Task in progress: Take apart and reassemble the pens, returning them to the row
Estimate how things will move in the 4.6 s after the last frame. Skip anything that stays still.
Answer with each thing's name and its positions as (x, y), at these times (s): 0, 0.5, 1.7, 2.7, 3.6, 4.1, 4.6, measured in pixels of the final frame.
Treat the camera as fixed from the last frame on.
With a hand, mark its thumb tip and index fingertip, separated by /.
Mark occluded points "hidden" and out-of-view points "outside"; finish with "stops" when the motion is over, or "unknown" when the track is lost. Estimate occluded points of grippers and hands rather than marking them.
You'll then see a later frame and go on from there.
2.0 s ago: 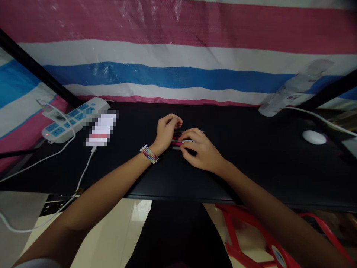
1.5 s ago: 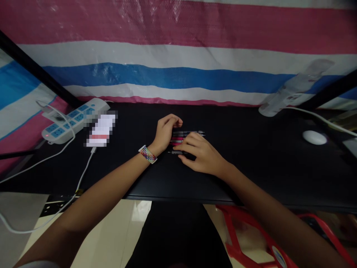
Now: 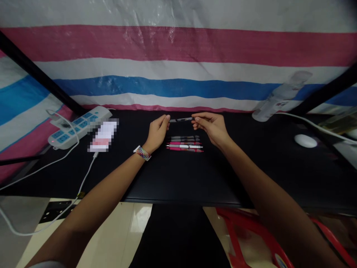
black and grey pen: (182, 120) (183, 122) (185, 120) (189, 117) stops
left hand: (171, 114)/(167, 128) (171, 115)/(171, 131) (174, 119)/(173, 118) (167, 115)/(167, 119) (167, 112)/(165, 121) (166, 116)/(167, 117) (166, 116)/(166, 117)
right hand: (192, 117)/(192, 116) (194, 120)/(194, 118) (198, 118)/(197, 117) (203, 116)/(202, 116) stops

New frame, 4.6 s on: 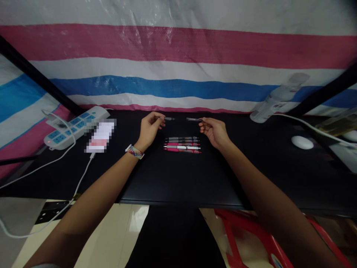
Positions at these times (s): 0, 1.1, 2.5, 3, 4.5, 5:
black and grey pen: (186, 119) (182, 122) (180, 124) (182, 123) (183, 120) (183, 121)
left hand: (164, 116)/(164, 118) (171, 118)/(169, 124) (173, 127)/(175, 120) (174, 124)/(175, 121) stops
right hand: (201, 118)/(201, 119) (193, 121)/(193, 122) (193, 121)/(192, 122) (193, 122)/(193, 122) (203, 119)/(196, 116) (204, 119)/(197, 116)

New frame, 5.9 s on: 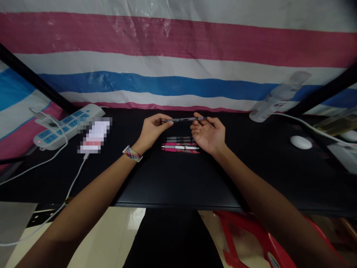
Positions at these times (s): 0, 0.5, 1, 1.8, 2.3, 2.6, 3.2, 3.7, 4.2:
black and grey pen: (182, 119) (183, 119) (183, 119) (181, 135) stops
left hand: (174, 123)/(171, 120) (174, 123)/(171, 120) (174, 123)/(170, 120) (173, 134)/(174, 135) (174, 131)/(176, 131) (174, 129)/(176, 131) (173, 124)/(177, 129) (173, 120)/(177, 130) (171, 120)/(176, 128)
right hand: (205, 116)/(196, 114) (204, 116)/(196, 112) (203, 115)/(192, 114) (190, 133)/(186, 135) (191, 131)/(186, 132) (196, 128)/(188, 129) (192, 130)/(186, 126) (189, 132)/(183, 129) (177, 143)/(178, 150)

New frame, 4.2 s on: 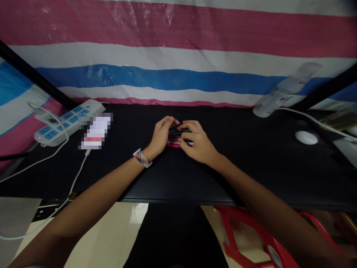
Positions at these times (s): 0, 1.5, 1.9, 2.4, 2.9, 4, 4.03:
red pen: (180, 147) (185, 123) (184, 119) (183, 118) (184, 116) stops
left hand: (173, 115)/(178, 124) (178, 119)/(180, 120) (172, 115)/(173, 118) (175, 114)/(173, 118) (173, 114)/(172, 115) (165, 111)/(164, 111) (165, 112)/(164, 111)
right hand: (179, 139)/(180, 146) (193, 120)/(194, 123) (193, 120)/(194, 119) (193, 118)/(195, 117) (197, 116)/(198, 114) (206, 113)/(205, 113) (206, 113)/(206, 113)

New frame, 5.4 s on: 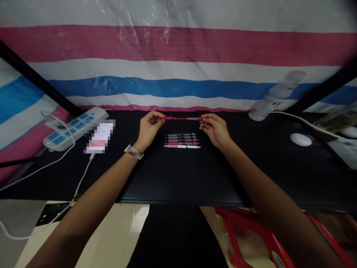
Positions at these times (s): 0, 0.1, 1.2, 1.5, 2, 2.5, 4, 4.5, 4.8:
left hand: (164, 121)/(164, 117) (165, 121)/(165, 118) (169, 119)/(169, 117) (171, 121)/(171, 116) (172, 124)/(172, 126) (173, 122)/(171, 124) stops
right hand: (201, 119)/(203, 117) (199, 119)/(201, 118) (193, 122)/(193, 121) (193, 122)/(193, 121) (192, 123)/(193, 122) (193, 122)/(193, 122) (202, 117)/(196, 116) stops

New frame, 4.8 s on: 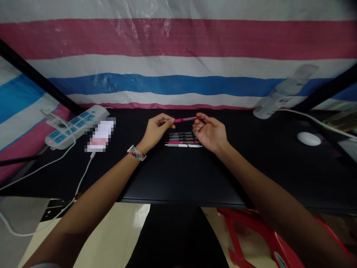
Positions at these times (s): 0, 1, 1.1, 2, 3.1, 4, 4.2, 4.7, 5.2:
red pen: (186, 119) (186, 119) (185, 119) (182, 125) (182, 132) stops
white pen: (184, 145) (184, 145) (184, 145) (184, 145) (184, 145) (184, 145) (184, 145) (184, 145) (179, 154)
left hand: (176, 118)/(174, 121) (176, 118)/(173, 122) (175, 118)/(173, 121) (174, 124)/(173, 126) (173, 123)/(175, 124) (176, 122)/(179, 128) (177, 123)/(180, 128) (176, 121)/(180, 127) (172, 118)/(178, 125)
right hand: (204, 115)/(198, 113) (203, 117)/(199, 112) (203, 116)/(199, 111) (192, 127)/(189, 124) (196, 124)/(191, 121) (192, 129)/(186, 125) (191, 129)/(185, 126) (188, 133)/(184, 136) (175, 150)/(178, 153)

